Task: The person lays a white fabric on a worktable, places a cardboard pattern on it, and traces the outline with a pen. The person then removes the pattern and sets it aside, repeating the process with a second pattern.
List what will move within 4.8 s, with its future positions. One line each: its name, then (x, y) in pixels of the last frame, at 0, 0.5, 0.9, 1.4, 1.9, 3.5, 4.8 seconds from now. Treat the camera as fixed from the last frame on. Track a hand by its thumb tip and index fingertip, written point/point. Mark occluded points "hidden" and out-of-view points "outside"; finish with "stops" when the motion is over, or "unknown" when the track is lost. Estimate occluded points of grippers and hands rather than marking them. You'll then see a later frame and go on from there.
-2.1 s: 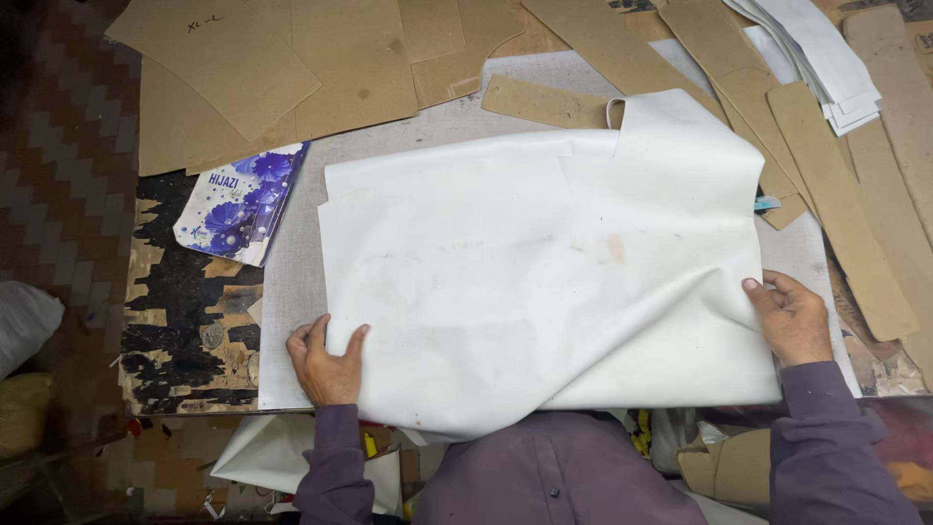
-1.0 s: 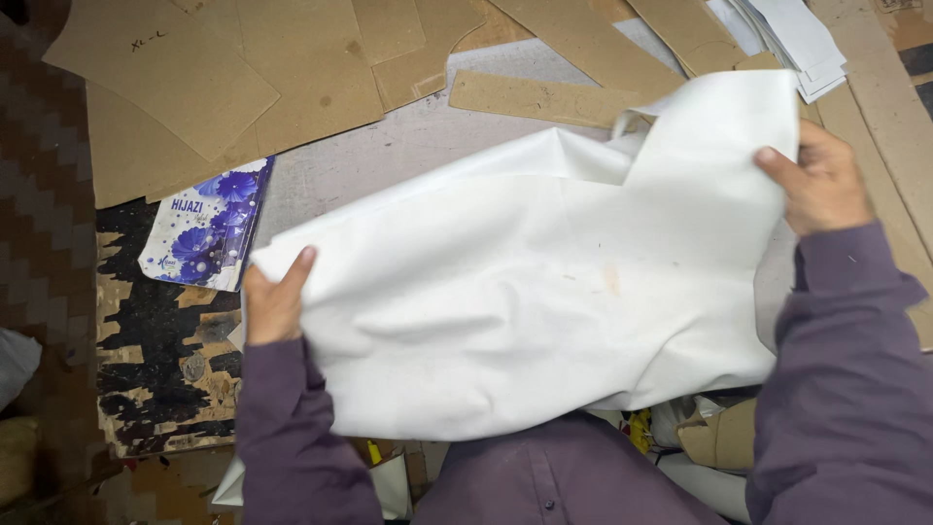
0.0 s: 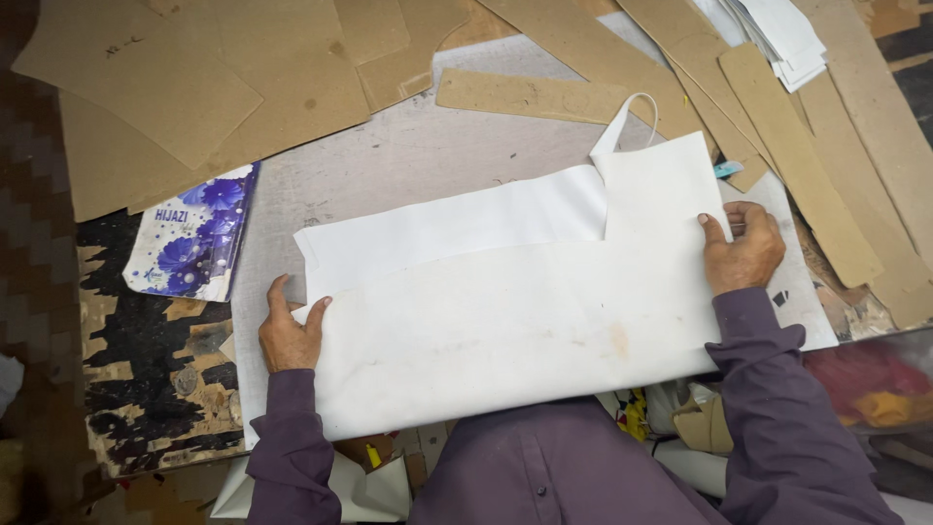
white fabric sheet: (518, 299) (512, 294) (522, 291) (524, 300) (527, 291) (544, 280) (544, 280)
left hand: (330, 299)/(280, 270) (329, 288)/(297, 274) (328, 301)/(288, 288) (339, 322)/(322, 308) (429, 340)/(388, 305) (432, 347)/(388, 312) (429, 324)/(376, 283)
right hand: (700, 210)/(726, 201) (731, 209)/(737, 212) (727, 289)/(758, 295) (749, 289)/(757, 296) (759, 283)/(765, 280) (631, 22)/outside unknown

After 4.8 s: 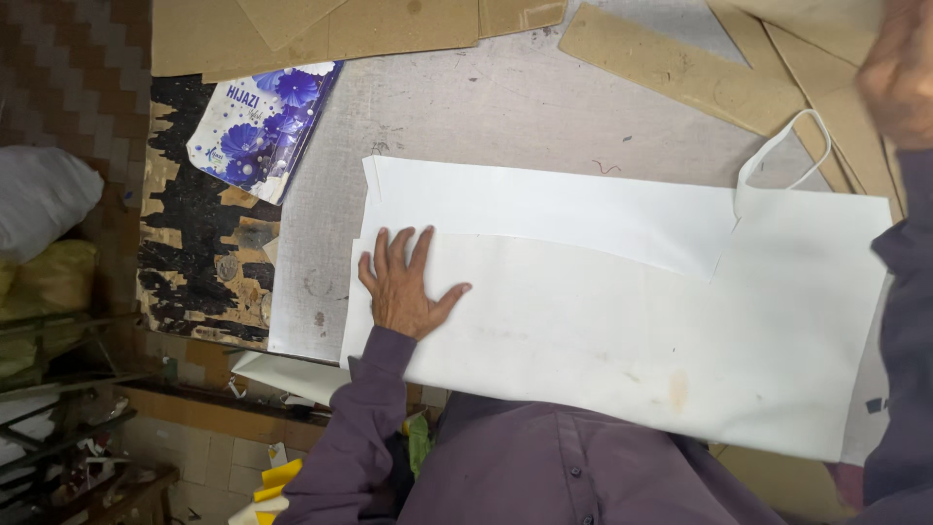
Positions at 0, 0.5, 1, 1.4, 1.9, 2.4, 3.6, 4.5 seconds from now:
white fabric sheet: (612, 299) (578, 308) (565, 299) (566, 303) (599, 302) (599, 302) (599, 302) (566, 295)
curved cardboard pattern with numbers: hidden (609, 209) (525, 204) (535, 205) (548, 205) (562, 209) (545, 205) (542, 205)
left hand: (470, 290)/(429, 231) (445, 272)/(429, 268) (406, 250)/(388, 205) (409, 243)/(395, 206) (417, 239)/(400, 206) (412, 245)/(362, 173) (391, 243)/(384, 204) (468, 264)/(463, 226)

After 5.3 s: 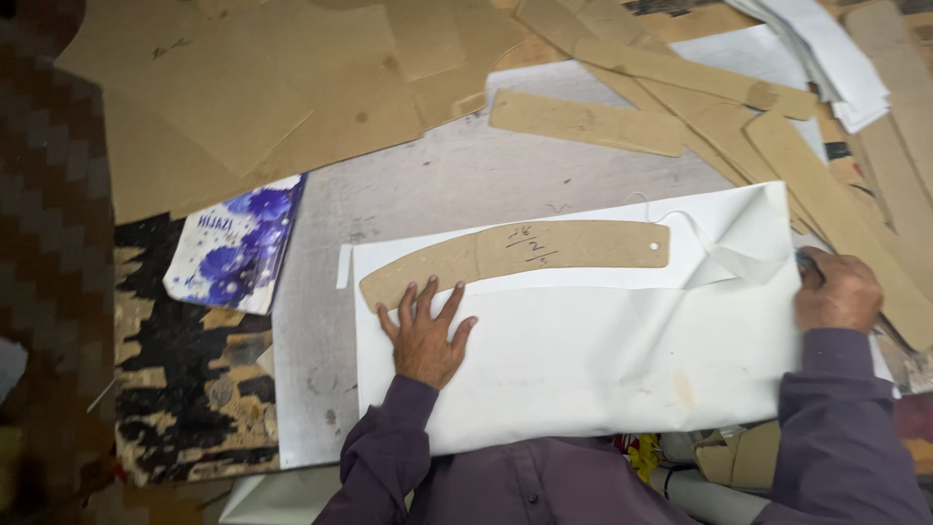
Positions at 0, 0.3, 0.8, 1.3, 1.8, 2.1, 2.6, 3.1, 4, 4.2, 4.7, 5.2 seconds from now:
teal pen: (808, 265) (812, 259) (616, 217) (522, 231) (399, 230) (361, 235) (362, 249) (387, 187) (495, 228) (528, 222) (580, 218) (737, 232)
left hand: (473, 322)/(460, 289) (479, 323)/(464, 289) (481, 324)/(465, 288) (486, 325)/(471, 289) (491, 321)/(473, 286) (491, 317)/(469, 283) (492, 319)/(468, 283) (490, 320)/(470, 287) (494, 326)/(475, 283) (503, 321)/(481, 274) (514, 291)/(513, 261) (497, 283)/(514, 263)
right hand: (808, 261)/(805, 243) (805, 246)/(802, 237) (606, 226)/(604, 213) (532, 238)/(522, 225) (409, 277)/(380, 290) (390, 286)/(382, 298) (388, 293)/(384, 298) (368, 243)/(349, 245) (469, 245)/(450, 241) (504, 234)/(488, 230) (532, 229)/(520, 224) (738, 243)/(737, 221)

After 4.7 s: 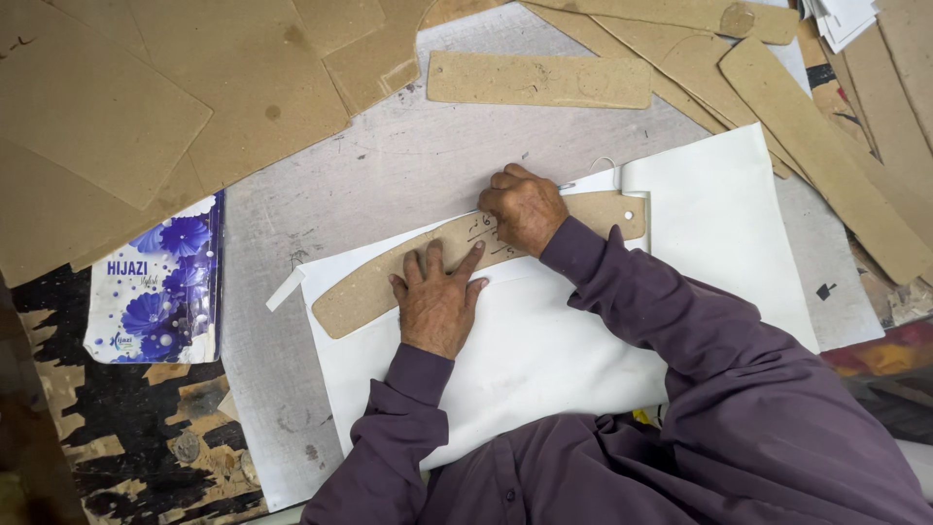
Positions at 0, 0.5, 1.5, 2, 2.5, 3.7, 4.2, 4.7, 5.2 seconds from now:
curved cardboard pattern with numbers: (474, 244) (474, 244) (474, 244) (474, 244) (474, 244) (490, 249) (509, 239) (501, 242) (500, 243)
teal pen: (547, 191) (717, 184) (552, 192) (675, 188) (682, 188) (655, 237) (663, 232) stops
left hand: (485, 285)/(480, 251) (466, 278)/(481, 252) (500, 265)/(507, 245) (506, 264)/(511, 237) (467, 289)/(465, 252) (361, 341)/(282, 290) (362, 359)/(311, 338) (377, 353)/(342, 334) (382, 355)/(344, 331)
right hand: (496, 211)/(481, 208) (719, 196)/(718, 172) (508, 212)/(493, 202) (638, 199)/(621, 187) (680, 201)/(679, 185) (626, 253)/(634, 211) (634, 251)/(643, 211) (633, 245)/(654, 204) (635, 249)/(652, 201)

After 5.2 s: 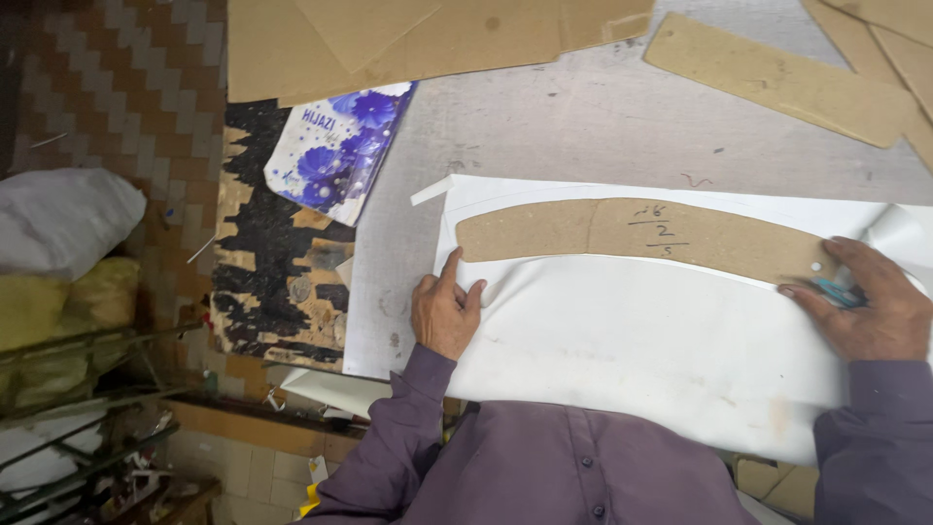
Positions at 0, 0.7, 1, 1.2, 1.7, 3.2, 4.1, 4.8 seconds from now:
white fabric sheet: (671, 321) (654, 318) (653, 314) (655, 318) stops
teal pen: (835, 292) (904, 299) (872, 265) (915, 291) (765, 285) (831, 287) stops
left hand: (484, 287)/(461, 250) (541, 403)/(555, 405) (587, 426)/(603, 426) (661, 405)/(682, 362) (679, 427)/(704, 393) (436, 236)/(430, 204) (474, 261)/(424, 195) (473, 262)/(426, 196)
right hand: (786, 293)/(834, 251) (855, 276)/(889, 266) (840, 268)/(903, 248) (884, 296)/outside (757, 284)/(784, 246) (766, 290)/(817, 263) (775, 279)/(829, 255) (776, 286)/(831, 265)

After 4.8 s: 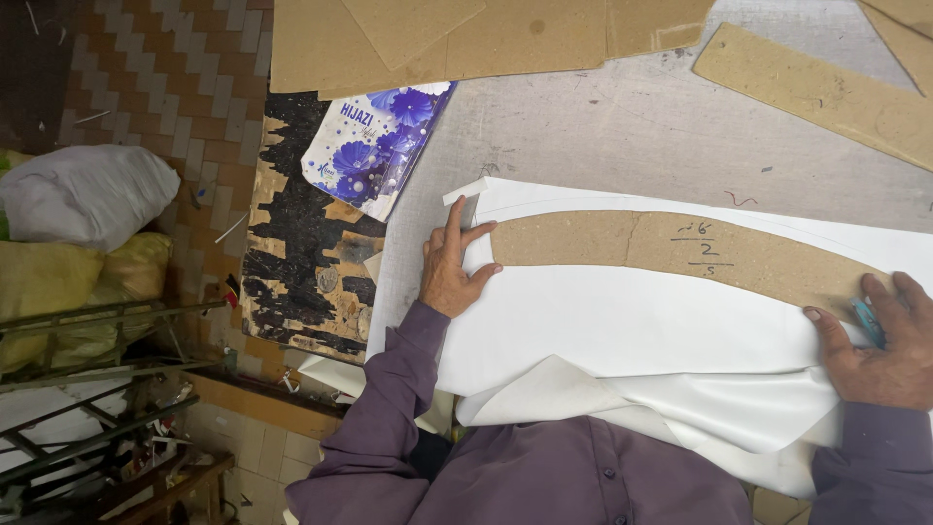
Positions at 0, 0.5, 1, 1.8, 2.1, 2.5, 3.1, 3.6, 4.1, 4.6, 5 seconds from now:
curved cardboard pattern with numbers: (692, 245) (673, 245) (670, 244) (673, 241) (675, 239) (676, 237) (690, 237) stops
teal pen: (869, 321) (856, 320) (854, 319) (856, 319) (858, 319) (856, 319) (874, 320) (885, 271) (901, 280) outside outside
left hand: (500, 265)/(458, 197) (498, 264)/(458, 196) (493, 266)/(459, 198) (499, 263)/(470, 198) (502, 264)/(475, 201) (501, 264)/(478, 204) (741, 332)/(767, 290) (800, 373)/(837, 303) (802, 369)/(848, 314) (801, 371)/(851, 317) (799, 363)/(844, 312)
right hand: (813, 313)/(875, 295) (805, 312)/(867, 281) (799, 312)/(904, 279) (811, 310)/(878, 287) (816, 309)/(882, 287) (818, 309)/(883, 288) (825, 316)/(883, 290) (895, 294)/(894, 268) (871, 278)/(876, 260) (925, 293)/(921, 275) outside

